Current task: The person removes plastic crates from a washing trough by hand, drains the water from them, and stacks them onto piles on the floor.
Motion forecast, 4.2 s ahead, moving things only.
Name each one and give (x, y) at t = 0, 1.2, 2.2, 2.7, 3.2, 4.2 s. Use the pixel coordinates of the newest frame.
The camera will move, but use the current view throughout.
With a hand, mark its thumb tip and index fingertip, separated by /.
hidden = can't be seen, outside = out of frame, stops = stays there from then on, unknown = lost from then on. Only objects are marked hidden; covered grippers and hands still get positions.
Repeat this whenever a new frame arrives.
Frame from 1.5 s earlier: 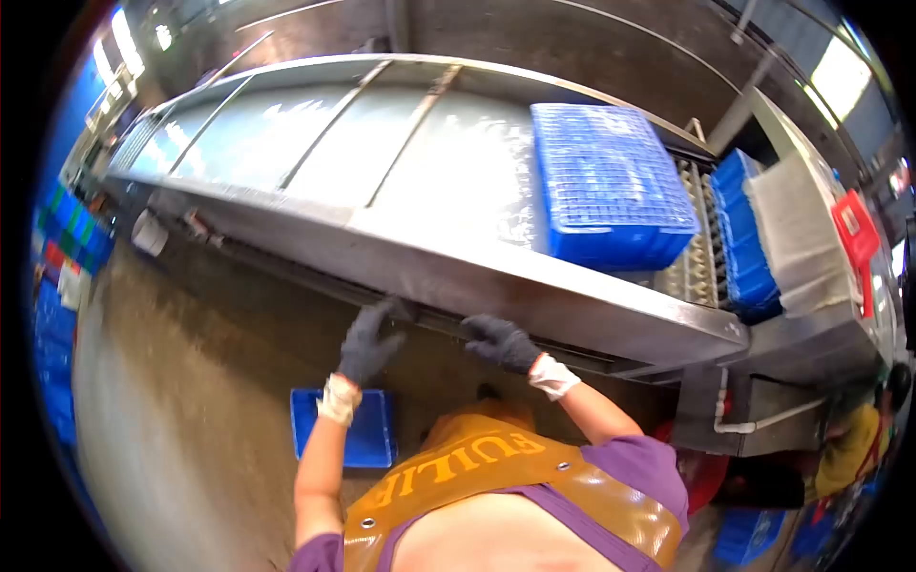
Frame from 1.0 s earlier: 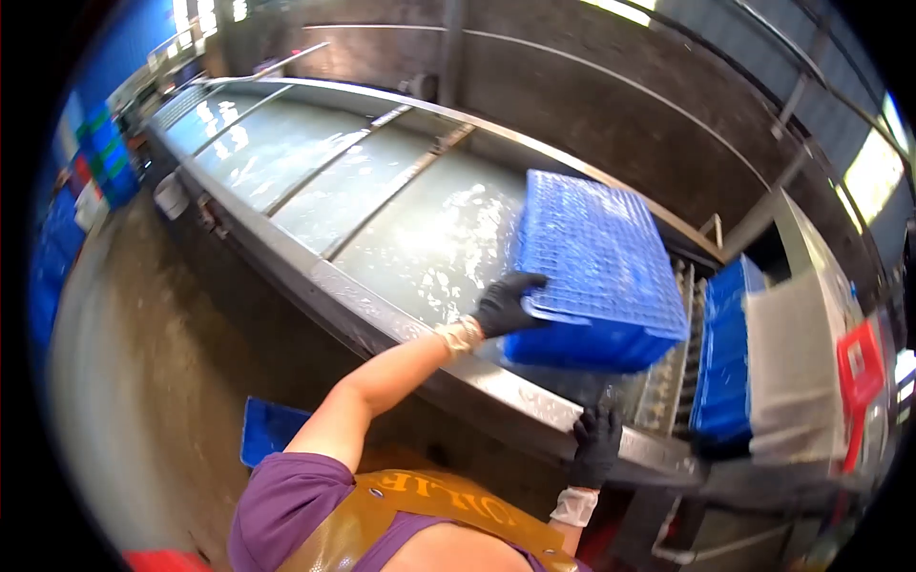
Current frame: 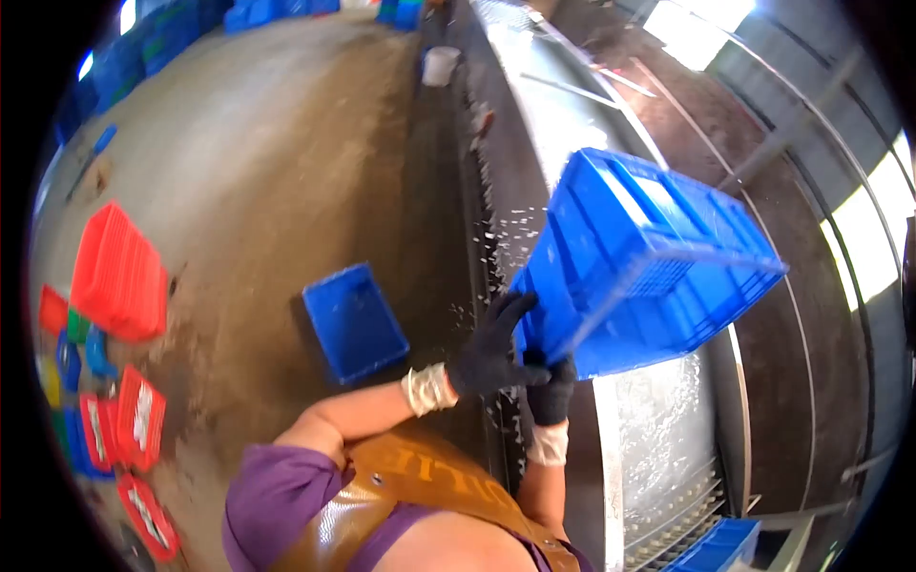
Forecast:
blue plastic crate: (637, 265) (364, 313) (363, 295) stops
blue plastic crate: (716, 549) (716, 549) (716, 549) (716, 549) (705, 510) (727, 474)
left hand: (541, 364)/(530, 295) (386, 378)/(388, 376) (347, 352)/(359, 359) (512, 378)/(529, 350) (669, 447)/(692, 430) (561, 399)/(572, 389)
right hand: (532, 357)/(547, 332) (606, 400)/(624, 390) (581, 367)/(617, 369) (649, 541)/(660, 544) (650, 559)/(656, 559) (613, 491)/(639, 473)

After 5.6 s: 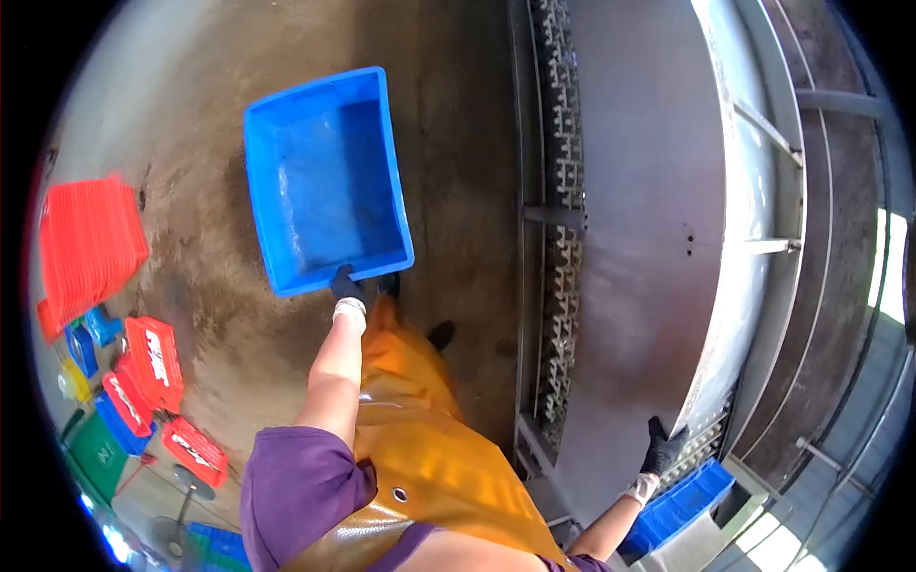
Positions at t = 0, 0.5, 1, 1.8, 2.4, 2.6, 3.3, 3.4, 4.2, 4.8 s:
blue plastic crate: (326, 182) (324, 143) (310, 147) stops
blue plastic crate: (680, 508) (680, 508) (680, 508) (685, 512) (732, 503) (759, 499) (505, 344) (400, 285) (284, 171) (302, 175)
left hand: (345, 265)/(343, 264) (325, 216)/(334, 218) (460, 294)/(457, 290) (352, 345)/(348, 342) (430, 349)/(429, 334) (532, 447)/(532, 412) (409, 342)/(406, 326) (373, 309)/(352, 291) (283, 232)/(282, 229) (374, 220)/(380, 216)
right hand: (654, 421)/(683, 422) (651, 421)/(682, 422) (670, 453)/(694, 455) (646, 523)/(654, 513) (701, 522)/(708, 519) (717, 505)/(731, 508) (668, 452)/(689, 446) (665, 433)/(696, 429) (659, 426)/(693, 433) (672, 442)/(700, 441)

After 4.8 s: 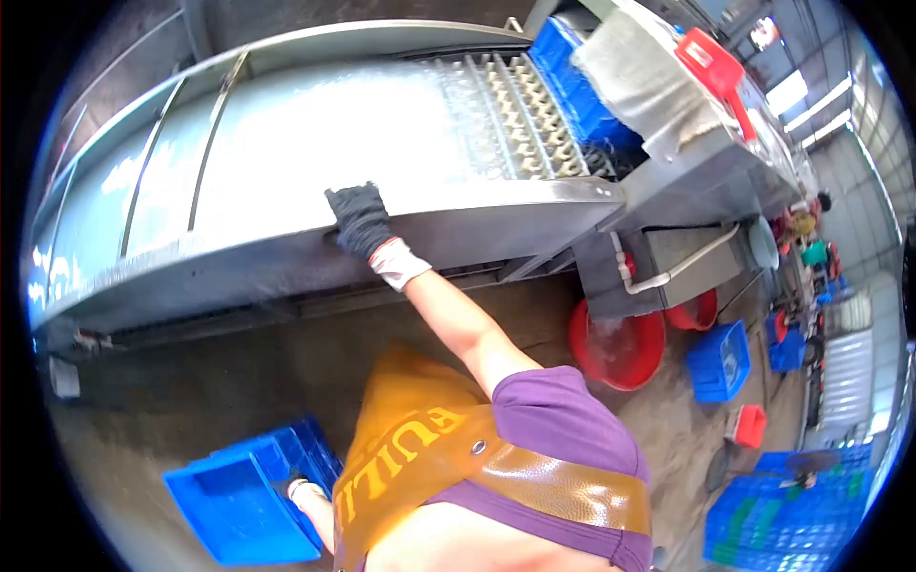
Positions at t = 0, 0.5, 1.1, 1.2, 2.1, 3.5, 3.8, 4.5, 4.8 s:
blue plastic crate: (240, 508) (304, 520) stops
blue plastic crate: (580, 86) (580, 86) (575, 81) (575, 83) (433, 87) (249, 539) (243, 531) (224, 524) (224, 524)
left hand: (273, 464)/(274, 459) (317, 433)/(306, 429) (331, 478)/(331, 479) (328, 464)/(330, 465) (312, 435)/(314, 436) (274, 534)/(276, 532) (270, 510)/(265, 521) (413, 255)/(388, 200) (436, 234)/(429, 183)
right hand: (331, 239)/(332, 195) (562, 163)/(564, 168) (550, 136)/(557, 134) (549, 135)/(555, 133) (498, 117)/(502, 94) (388, 246)/(366, 199) (389, 244)/(372, 198) (392, 254)/(376, 208) (573, 178)/(578, 158)

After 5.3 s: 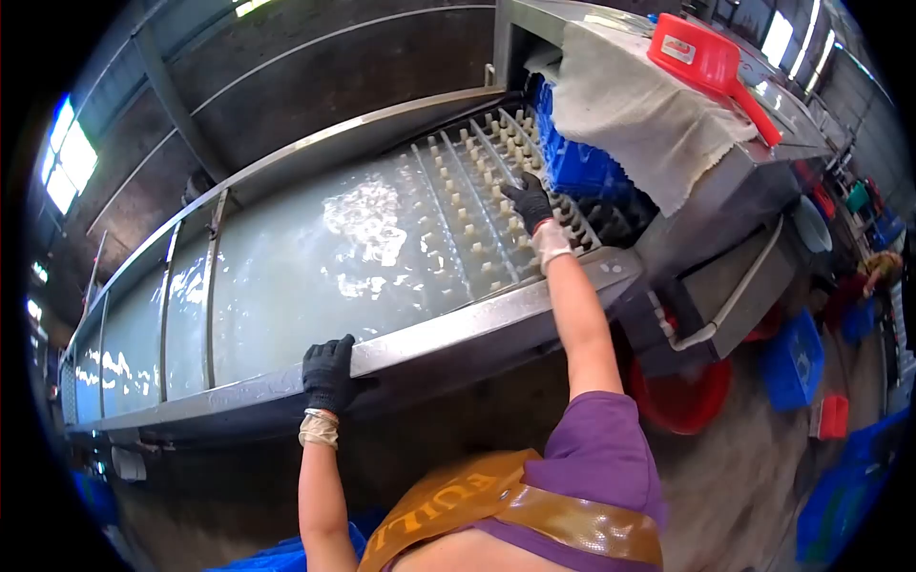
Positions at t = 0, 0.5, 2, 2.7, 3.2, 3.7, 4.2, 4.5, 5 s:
blue plastic crate: (580, 150) (564, 157) (172, 473) outside outside outside outside stops
left hand: (375, 381)/(349, 341) (352, 370)/(347, 347) (286, 517)/(262, 496) outside outside outside outside (380, 564)/(379, 562) (431, 350)/(422, 303)
right hand: (502, 189)/(518, 176) (530, 219)/(542, 210) (279, 453)/(248, 428) outside outside outside outside (365, 499)/(353, 496) (572, 238)/(584, 219)

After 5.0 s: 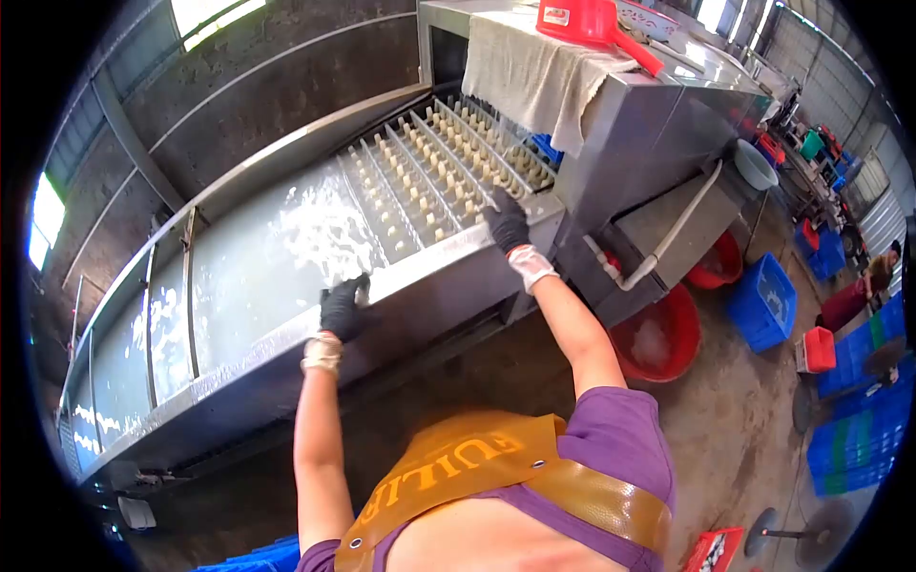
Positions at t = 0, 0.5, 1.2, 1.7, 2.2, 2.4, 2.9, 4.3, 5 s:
blue plastic crate: (544, 147) (532, 136) (494, 128) (482, 134) (459, 125) (425, 163) (291, 219) outside hidden
left hand: (376, 317)/(363, 278) (387, 274)/(393, 259) (391, 277)/(394, 263) (396, 292)/(389, 268) (412, 297)/(395, 265) (407, 294)/(394, 266) (324, 401)/(311, 385) unknown
right hand: (485, 206)/(494, 189) (531, 145)/(536, 146) (484, 151)/(478, 147) (444, 181)/(448, 177) (438, 195)/(435, 183) (427, 198)/(412, 199) (355, 218)/(361, 181) (252, 531)/(221, 507) outside

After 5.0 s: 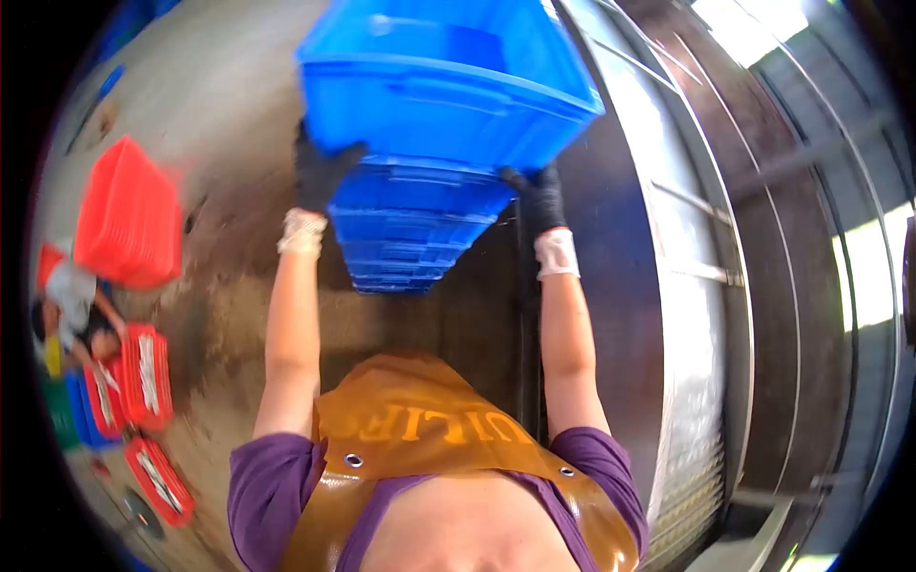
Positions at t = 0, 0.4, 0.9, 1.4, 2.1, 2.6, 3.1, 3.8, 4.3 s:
blue plastic crate: (447, 79) (462, 49) stops
left hand: (362, 146)/(315, 116) (413, 301)/(414, 287) (660, 415)/(683, 406) (648, 451)/(674, 439) (647, 461)/(673, 450) (644, 454)/(672, 438) (644, 458)/(671, 441) stops
right hand: (506, 165)/(524, 140) (500, 390)/(508, 374) (619, 504)/(631, 508) (657, 520)/(652, 522) (656, 530)/(651, 532) (658, 528)/(650, 530) (656, 530)/(648, 532) stops

